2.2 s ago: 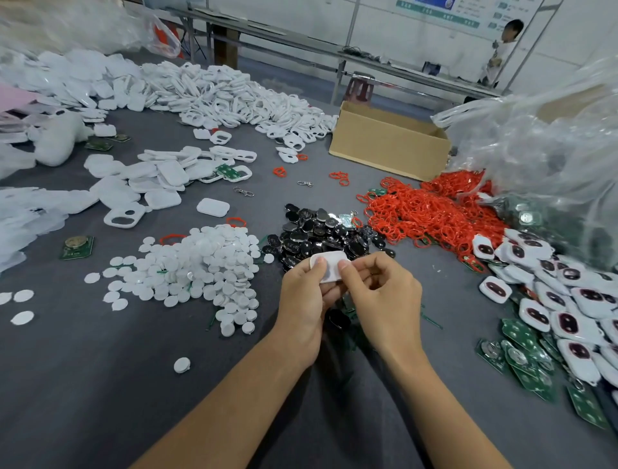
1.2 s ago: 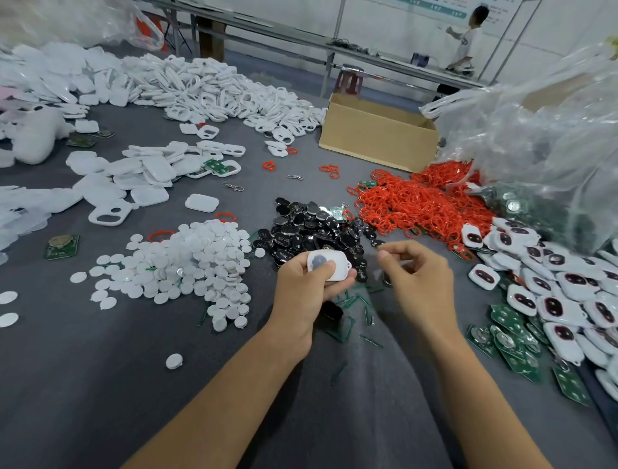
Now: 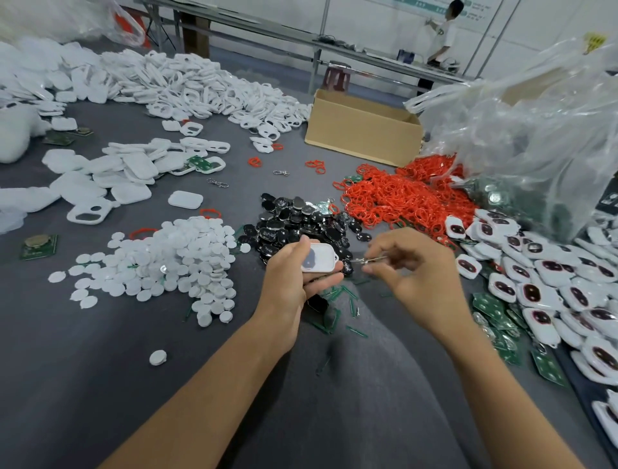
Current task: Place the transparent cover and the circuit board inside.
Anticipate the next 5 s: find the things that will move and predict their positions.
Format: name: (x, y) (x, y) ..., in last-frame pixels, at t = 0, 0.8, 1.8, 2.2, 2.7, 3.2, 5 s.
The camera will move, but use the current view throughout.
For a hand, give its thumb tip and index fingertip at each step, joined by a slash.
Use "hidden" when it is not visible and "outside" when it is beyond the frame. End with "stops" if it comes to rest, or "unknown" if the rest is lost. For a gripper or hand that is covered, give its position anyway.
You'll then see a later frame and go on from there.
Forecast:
green circuit board with battery: (370, 260) (342, 251) (318, 259) (318, 260) (318, 261) (319, 260) hidden
white plastic back cover: (185, 199) (185, 199) (185, 199) (185, 199) (185, 199) (185, 199) (248, 203)
left hand: (308, 238)/(324, 246) (305, 234)/(330, 246) (302, 237)/(330, 248) (302, 240)/(327, 248) (306, 249)/(331, 249) (317, 257)/(335, 249) unknown
right hand: (366, 269)/(367, 258) (346, 253)/(349, 245) (326, 263)/(328, 250) (326, 264)/(327, 254) (327, 265)/(325, 255) (326, 265)/(325, 253) (252, 211)/(239, 185)

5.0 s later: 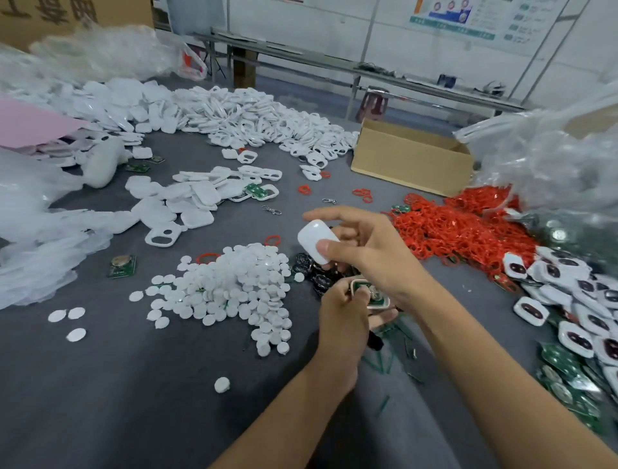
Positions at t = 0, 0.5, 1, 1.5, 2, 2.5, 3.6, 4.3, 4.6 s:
white plastic back cover: (318, 241) (398, 270) (405, 281) (402, 283) (384, 298) (383, 297) (380, 296) (381, 288) (371, 290)
right hand: (317, 245)/(307, 221) (400, 261)/(401, 257) (400, 270)/(390, 256) (396, 271)/(390, 264) (374, 282)/(367, 277) (370, 305)/(367, 284) (364, 311)/(369, 287) (381, 281)/(362, 289) (370, 281)/(361, 299)

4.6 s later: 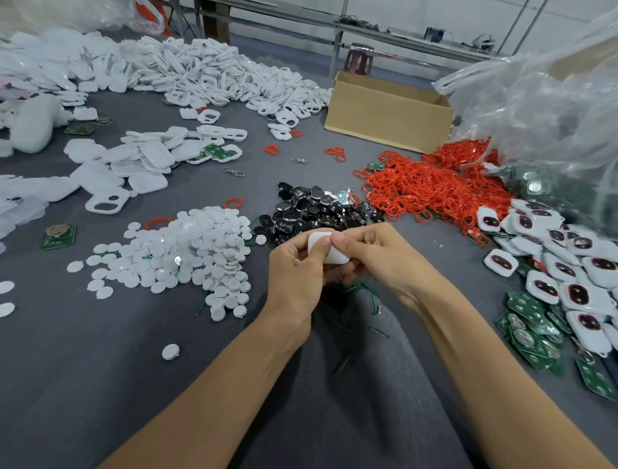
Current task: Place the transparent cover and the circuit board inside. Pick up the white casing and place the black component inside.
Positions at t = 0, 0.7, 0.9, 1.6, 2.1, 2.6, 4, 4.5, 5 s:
white plastic front casing: (328, 249) (326, 228) (326, 231) (331, 234) (458, 228) hidden hidden hidden hidden
white plastic back cover: (328, 247) (326, 232) hidden hidden hidden hidden hidden hidden hidden
white plastic front casing: (228, 153) (228, 153) (228, 153) (228, 153) (228, 153) (228, 153) (240, 147) (344, 244) (347, 258)
green circuit board: (217, 152) (217, 152) (217, 152) (217, 152) (217, 152) (217, 152) (396, 245) hidden hidden
left hand: (326, 239)/(342, 236) (317, 233)/(323, 216) (316, 234)/(323, 208) (318, 233)/(328, 211) (329, 239)/(334, 222) (329, 237)/(337, 228) (233, 147)/(237, 152) (350, 221)/(346, 232) (352, 230)/(354, 238)
right hand: (331, 238)/(322, 257) (330, 241)/(318, 215) (327, 242)/(326, 204) (328, 247)/(315, 232) (457, 242)/(449, 235) (471, 247)/(464, 223) (410, 250)/(398, 239) (386, 206)/(382, 202) (397, 207)/(395, 207)

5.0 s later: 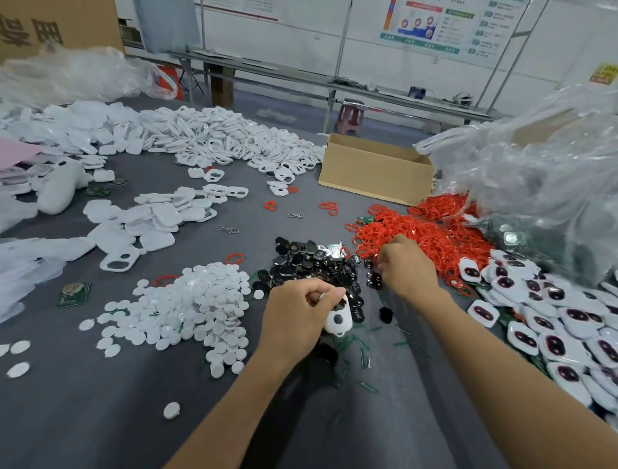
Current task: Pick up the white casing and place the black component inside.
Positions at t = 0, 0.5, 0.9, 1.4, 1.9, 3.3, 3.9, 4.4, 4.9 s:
white plastic front casing: (337, 315) (347, 327) (353, 332) (350, 324) (349, 319) (350, 322) (360, 314) stops
red oval plastic ring: (378, 263) (388, 278) (403, 292) (362, 294) (369, 299) (358, 296) (364, 300) (370, 301) (365, 304)
left hand: (341, 287)/(343, 295) (359, 302)/(366, 302) (363, 308)/(369, 311) (363, 295)/(369, 290) (364, 295)/(369, 294) (357, 297)/(362, 291) (364, 316)/(371, 301) (360, 300)/(376, 301) (357, 305)/(371, 302)
right hand: (384, 261)/(383, 260) (379, 286)/(385, 287) (401, 299)/(400, 302) (367, 304)/(365, 300) (370, 304)/(363, 300) (368, 305)/(365, 288) (366, 307)/(363, 291) (364, 308)/(366, 290) (361, 316)/(364, 288)

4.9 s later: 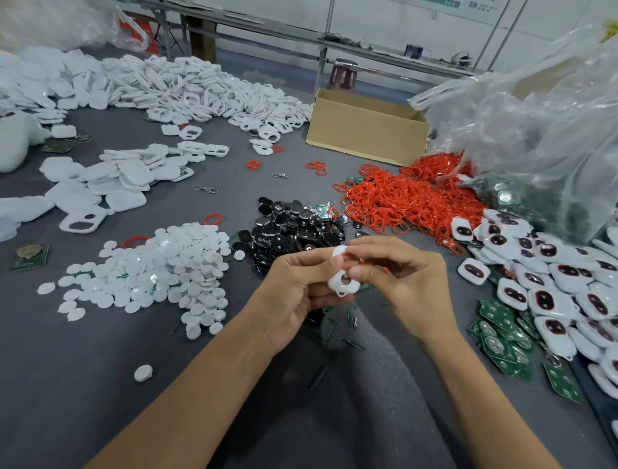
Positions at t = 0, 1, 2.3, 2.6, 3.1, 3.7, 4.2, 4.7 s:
white plastic front casing: (344, 271) (343, 265) (311, 250) (309, 249) (331, 263) (333, 264) (338, 270) (343, 276)
red oval plastic ring: (351, 259) (345, 255) (313, 242) (311, 241) (331, 253) (333, 255) (340, 262) (344, 268)
black oval component: hidden hidden (348, 266) (344, 258) (357, 254) (334, 255) (340, 262) (344, 269)
left hand: (342, 261)/(358, 258) (338, 254)/(352, 252) (303, 239)/(319, 234) (303, 238)/(319, 233) (324, 251)/(341, 252) (326, 254)/(337, 251) (330, 263)/(339, 251) (339, 272)/(345, 256)
right hand: (347, 273)/(351, 242) (350, 258)/(337, 253) (352, 272)/(350, 265) (351, 267)/(351, 255) (354, 265)/(364, 244) (350, 265)/(355, 239) (343, 271)/(348, 246) (346, 274)/(348, 258)

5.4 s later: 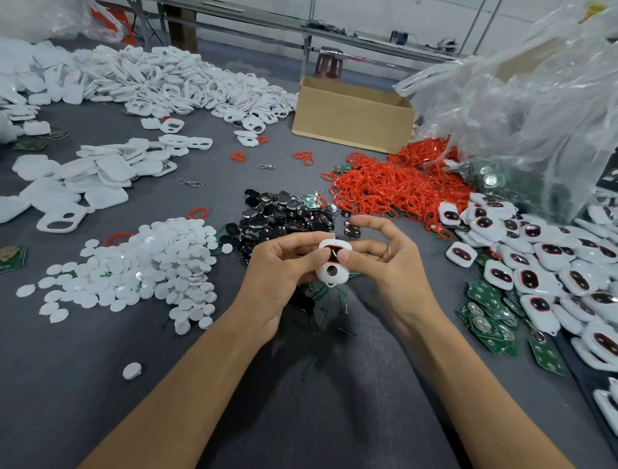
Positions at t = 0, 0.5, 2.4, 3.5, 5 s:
white plastic front casing: (333, 262) (340, 259) hidden (312, 254) (315, 253)
red oval plastic ring: (335, 253) (344, 250) hidden (304, 252) (305, 251)
black oval component: (335, 253) (344, 250) hidden (304, 252) (305, 251)
small white round button: hidden hidden (211, 244) (317, 252) (320, 251)
left hand: (331, 253)/(335, 237) (328, 249)/(340, 235) (311, 275)/(315, 258) (304, 250)/(312, 242) (310, 257)/(316, 240)
right hand: (334, 255)/(347, 222) (359, 249)/(343, 217) (230, 236)/(217, 242) (322, 254)/(318, 251) (315, 258)/(305, 246)

